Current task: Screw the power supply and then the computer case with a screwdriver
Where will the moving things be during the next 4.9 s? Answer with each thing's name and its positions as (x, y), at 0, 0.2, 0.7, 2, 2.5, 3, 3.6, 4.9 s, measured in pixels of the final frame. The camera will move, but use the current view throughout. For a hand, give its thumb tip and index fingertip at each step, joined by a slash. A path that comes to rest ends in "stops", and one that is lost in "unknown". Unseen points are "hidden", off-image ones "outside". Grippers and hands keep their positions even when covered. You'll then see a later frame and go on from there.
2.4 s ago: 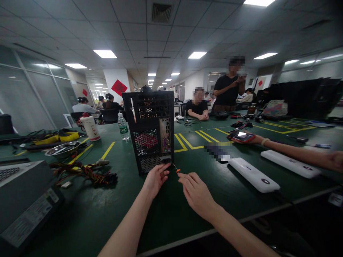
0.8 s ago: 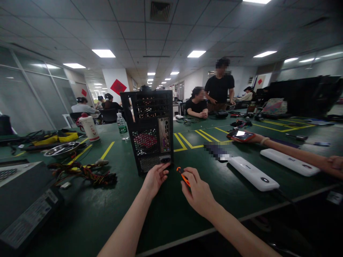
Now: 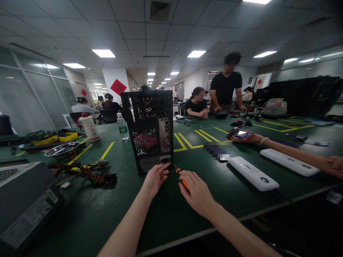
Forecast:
right hand: (183, 184)/(178, 180) (185, 183)/(180, 179) (186, 184)/(181, 176) (184, 181)/(182, 176) (187, 181)/(183, 179) (186, 182)/(181, 178) (186, 182)/(180, 179) (183, 176)/(180, 171)

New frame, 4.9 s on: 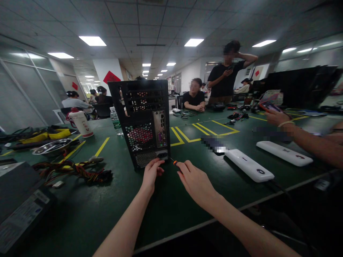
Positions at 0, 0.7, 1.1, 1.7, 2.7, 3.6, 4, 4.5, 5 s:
orange and black screwdriver: (176, 164) (174, 164) (175, 165) (176, 165) (177, 168) (178, 170) stops
left hand: (161, 162)/(162, 159) (162, 162)/(161, 159) (163, 163)/(161, 159) (162, 163)/(162, 159) (161, 162)/(161, 158) (174, 165)/(174, 162) (164, 159)/(167, 157) (159, 162)/(162, 158) (158, 161)/(161, 159)
right hand: (180, 172)/(177, 166) (178, 172)/(173, 166) (180, 175)/(173, 171) (183, 174)/(176, 166) (180, 176)/(178, 169) stops

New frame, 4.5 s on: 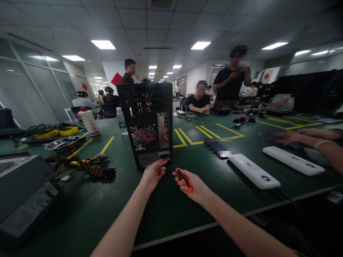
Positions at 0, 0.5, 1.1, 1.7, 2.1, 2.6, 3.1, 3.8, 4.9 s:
right hand: (180, 169)/(177, 174) (179, 169)/(178, 173) (181, 174)/(181, 169) (177, 177)/(175, 170) (181, 175)/(181, 169) stops

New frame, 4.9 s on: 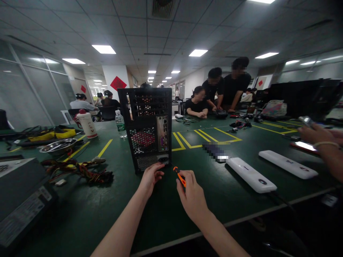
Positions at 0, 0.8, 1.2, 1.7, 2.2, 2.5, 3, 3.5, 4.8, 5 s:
left hand: (160, 165)/(161, 163) (160, 165)/(160, 163) (155, 163)/(157, 162) (152, 165)/(156, 162) (150, 166)/(155, 162) (151, 167)/(155, 162) (150, 165)/(155, 160) stops
right hand: (180, 181)/(179, 175) (178, 184)/(175, 179) (177, 183)/(175, 178) (177, 181)/(174, 180) (182, 181)/(180, 178) (181, 182)/(181, 179) (181, 183)/(180, 179) (182, 183)/(182, 181) (180, 180)/(180, 185) (174, 181)/(177, 179)

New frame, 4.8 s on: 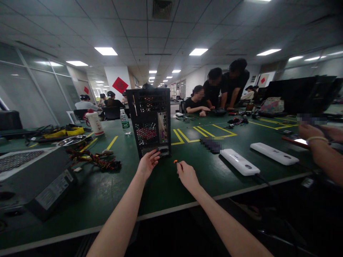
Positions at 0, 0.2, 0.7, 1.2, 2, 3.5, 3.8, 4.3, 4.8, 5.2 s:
right hand: (178, 164)/(177, 169) (173, 166)/(176, 165) (175, 162)/(173, 165) (178, 163)/(178, 159) (177, 163)/(176, 158) (177, 162)/(177, 161) (177, 163)/(177, 161) (175, 171)/(172, 168) (175, 165)/(176, 161) (176, 164)/(176, 165)

